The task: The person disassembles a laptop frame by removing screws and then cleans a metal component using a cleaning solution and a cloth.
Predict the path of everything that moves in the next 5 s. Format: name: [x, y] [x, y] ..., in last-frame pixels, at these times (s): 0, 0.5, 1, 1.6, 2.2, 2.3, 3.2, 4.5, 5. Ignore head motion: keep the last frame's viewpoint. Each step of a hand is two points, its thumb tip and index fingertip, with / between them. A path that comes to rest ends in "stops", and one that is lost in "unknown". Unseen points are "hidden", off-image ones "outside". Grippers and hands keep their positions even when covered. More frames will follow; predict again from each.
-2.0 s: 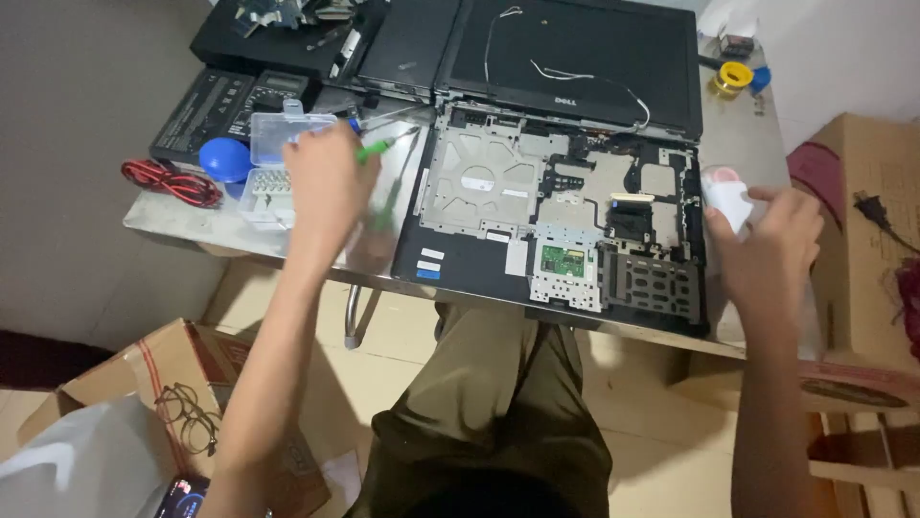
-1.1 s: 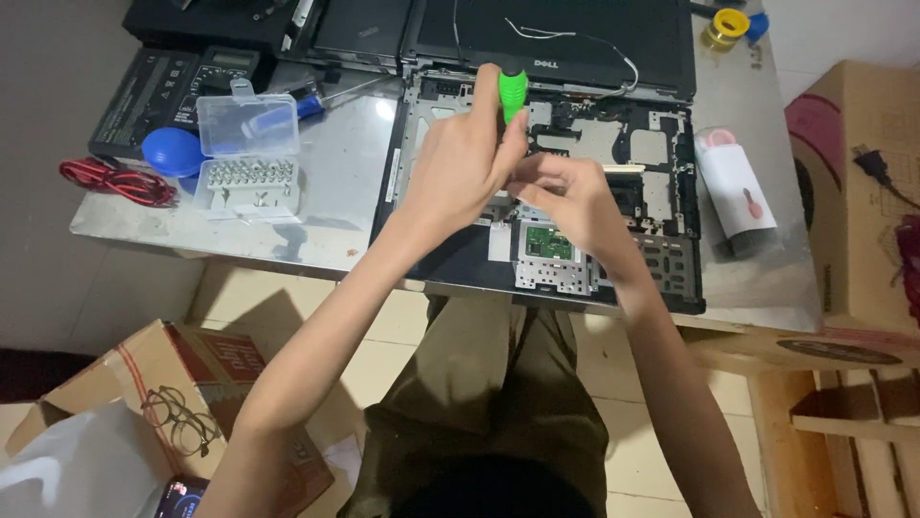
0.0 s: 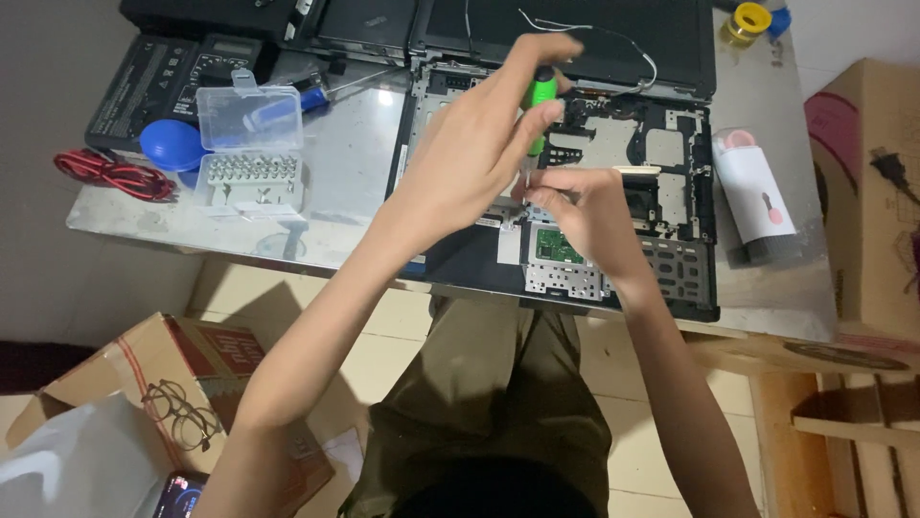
green-handled screwdriver: [538, 141] [543, 134] [566, 129] [551, 146] [559, 129] [556, 129] [557, 128] [468, 101] [469, 110]
left hand: [556, 109]/[569, 53] [574, 125]/[542, 101] [583, 129]/[576, 101] [574, 104]/[578, 93] [596, 110]/[557, 92] [603, 119]/[578, 93] [619, 104]/[568, 93] [435, 55]/[449, 51] [419, 63]/[438, 56]
right hand: [521, 197]/[511, 193] [520, 172]/[524, 174] [531, 187]/[534, 168] [527, 169]/[538, 134] [530, 157]/[547, 150] [532, 162]/[554, 150] [528, 156]/[553, 148] [586, 169]/[554, 188] [655, 147]/[625, 171]

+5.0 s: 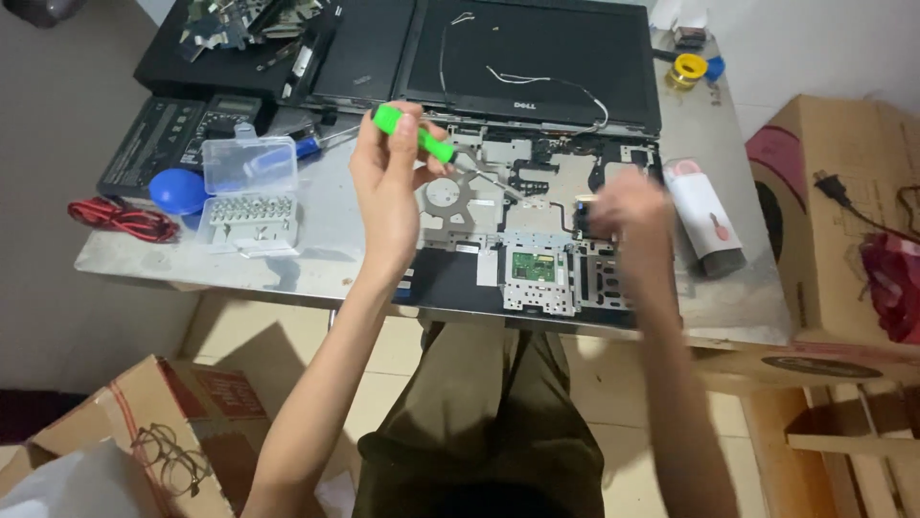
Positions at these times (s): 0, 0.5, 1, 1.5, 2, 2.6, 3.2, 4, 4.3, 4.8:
green-handled screwdriver: [446, 152] [465, 166] [510, 183] [575, 179] [574, 184] [593, 183] [608, 177] [613, 181] [629, 169] [637, 160]
left hand: [401, 116]/[418, 110] [439, 131]/[449, 131] [502, 151]/[507, 152] [581, 152]/[583, 150] [589, 153]/[585, 156] [614, 157]/[612, 156] [620, 148]/[660, 101] [621, 166]/[655, 146] [674, 164]/[637, 143] [695, 154]/[654, 130]
right hand: [612, 178]/[589, 200] [720, 166]/[727, 174] [708, 156]/[733, 178] [600, 201]/[589, 186] [580, 227]/[575, 218] [582, 229]/[581, 220] [606, 214]/[604, 228] [612, 201]/[599, 209] [604, 209]/[616, 189] [604, 197]/[616, 193]

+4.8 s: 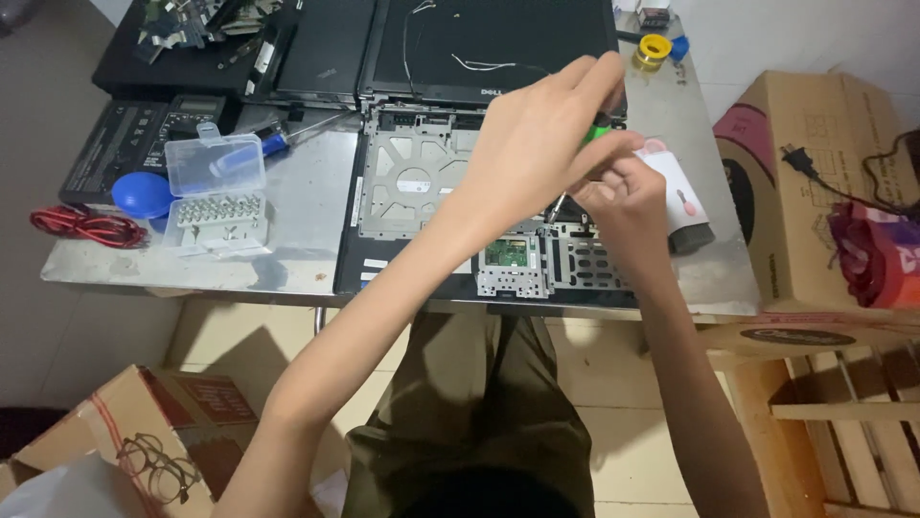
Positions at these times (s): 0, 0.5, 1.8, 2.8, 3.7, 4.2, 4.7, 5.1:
green-handled screwdriver: [592, 141] [593, 142] [574, 162] [529, 125] [520, 128] [522, 129] [498, 128] [440, 126]
white and pink cleaning brush: [676, 194] [676, 194] [676, 194] [676, 194] [676, 194] [700, 129] [681, 106] [681, 118]
left hand: [644, 132]/[601, 110] [636, 148]/[610, 113] [600, 152]/[564, 146] [528, 93]/[519, 102] [522, 104]/[514, 110] [522, 105]/[512, 111] [498, 98]/[491, 105] [451, 110]/[453, 117]
right hand: [566, 180]/[577, 177] [568, 182]/[573, 193] [566, 203]/[560, 210] [613, 190]/[605, 209] [703, 130]/[703, 168] [693, 156]/[707, 141] [676, 125]/[690, 101] [588, 198]/[585, 179]

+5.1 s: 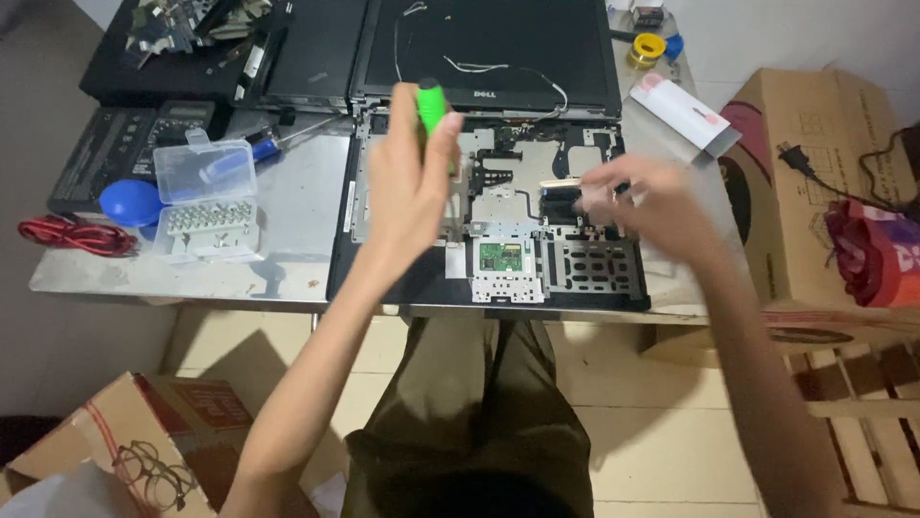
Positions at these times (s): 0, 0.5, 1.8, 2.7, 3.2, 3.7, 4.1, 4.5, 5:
green-handled screwdriver: [440, 137] [309, 162] [326, 219] stops
white and pink cleaning brush: [684, 115] [684, 115] [684, 115] [684, 115] [684, 115] [684, 115] [668, 121] [689, 72] [619, 134]
metal touchpad bracket with green circuit board: [506, 262] [510, 263] [512, 265] [544, 261] [518, 263] [631, 282] [794, 327] [813, 337] [744, 300]
left hand: [449, 116]/[452, 122] [327, 153]/[311, 159] [493, 224]/[488, 220] [531, 201]/[545, 193] [331, 160]/[310, 151] [557, 86]/[571, 75] [654, 95]/[660, 91] [640, 100]/[649, 53] [578, 89]/[574, 72]
right hand: [588, 201]/[585, 182] [523, 254]/[529, 217] [527, 230]/[528, 205] [624, 208]/[543, 214] [587, 221]/[555, 183] [696, 248]/[650, 213] [837, 312]/[815, 269] [852, 331]/[825, 283] [784, 274]/[709, 231]

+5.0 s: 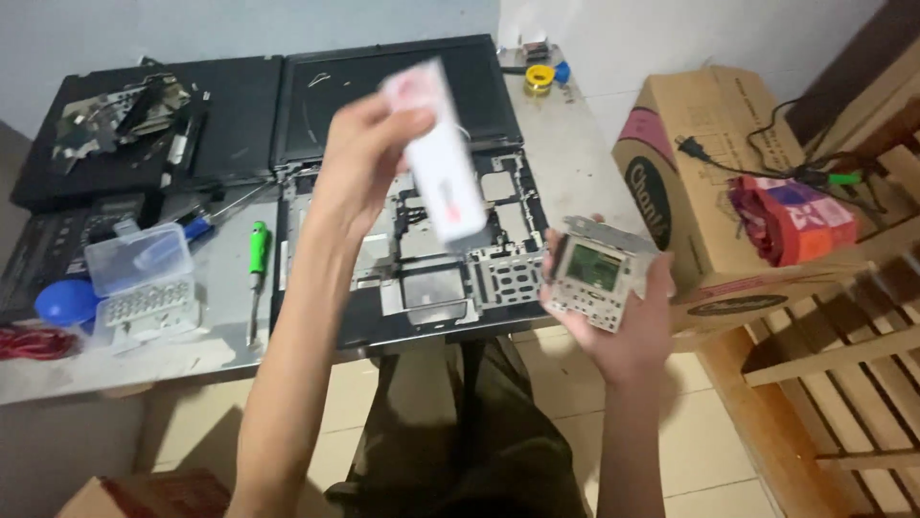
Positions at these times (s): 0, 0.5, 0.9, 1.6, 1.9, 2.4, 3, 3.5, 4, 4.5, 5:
white and pink cleaning brush: [437, 155] [244, 315] [335, 319] [406, 357] [418, 290] [566, 265] [597, 267] [538, 252] [505, 247] [481, 247] [476, 260]
metal touchpad bracket with green circuit board: [597, 272] [519, 278] [480, 226] [480, 253] [564, 259] [692, 282] [698, 284] [638, 273] [610, 266] [597, 270] [586, 278]
left hand: [433, 123]/[437, 109] [215, 280]/[262, 283] [378, 308]/[352, 281] [461, 351]/[430, 315] [470, 278]/[443, 253] [604, 281]/[584, 246] [637, 284]/[613, 236] [575, 256]/[547, 225] [548, 241]/[521, 217] [528, 244]/[493, 209] [527, 262]/[502, 220]
right hand: [663, 245]/[589, 221] [583, 236]/[504, 214] [547, 190]/[472, 173] [563, 227]/[473, 197] [653, 242]/[568, 204] [818, 288]/[718, 226] [811, 297]/[728, 229] [741, 274]/[659, 218] [701, 258]/[629, 211] [696, 268]/[616, 213] [675, 290]/[590, 221]

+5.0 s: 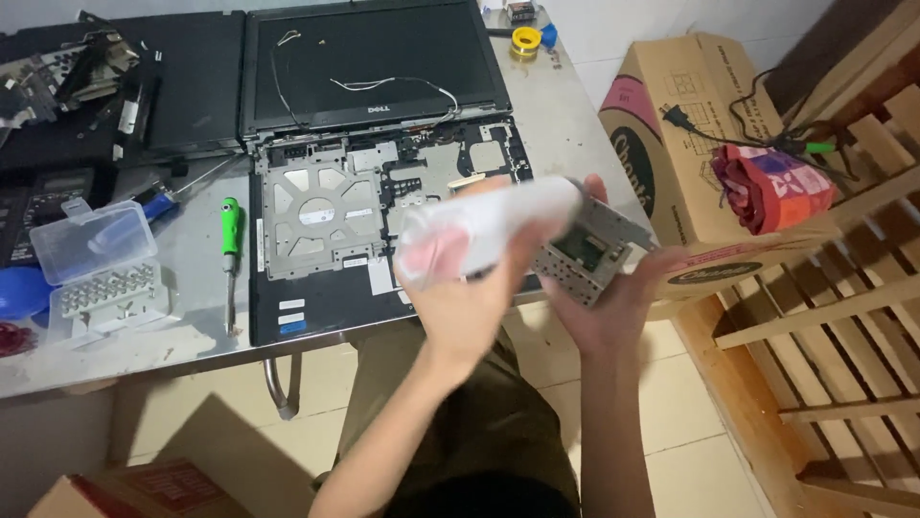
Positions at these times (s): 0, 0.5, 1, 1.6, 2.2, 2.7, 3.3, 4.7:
white and pink cleaning brush: [487, 229] [471, 224] [472, 217] [552, 294] [488, 245] [517, 257] [578, 338] [520, 259]
metal touchpad bracket with green circuit board: [589, 248] [580, 251] [583, 248] [553, 225] [572, 255] [537, 216] [560, 242] [563, 289]
left hand: [533, 231]/[505, 187] [503, 226]/[484, 186] [517, 218]/[491, 185] [588, 324]/[569, 264] [536, 252]/[497, 202] [553, 280]/[511, 223] [607, 356]/[582, 287] [565, 280]/[528, 219]
right hand: [683, 257]/[592, 187] [546, 285]/[634, 228] [655, 223]/[570, 193] [621, 260]/[557, 197] [640, 218]/[542, 178] [609, 218]/[524, 187] [612, 220]/[535, 181] [622, 235]/[530, 195]

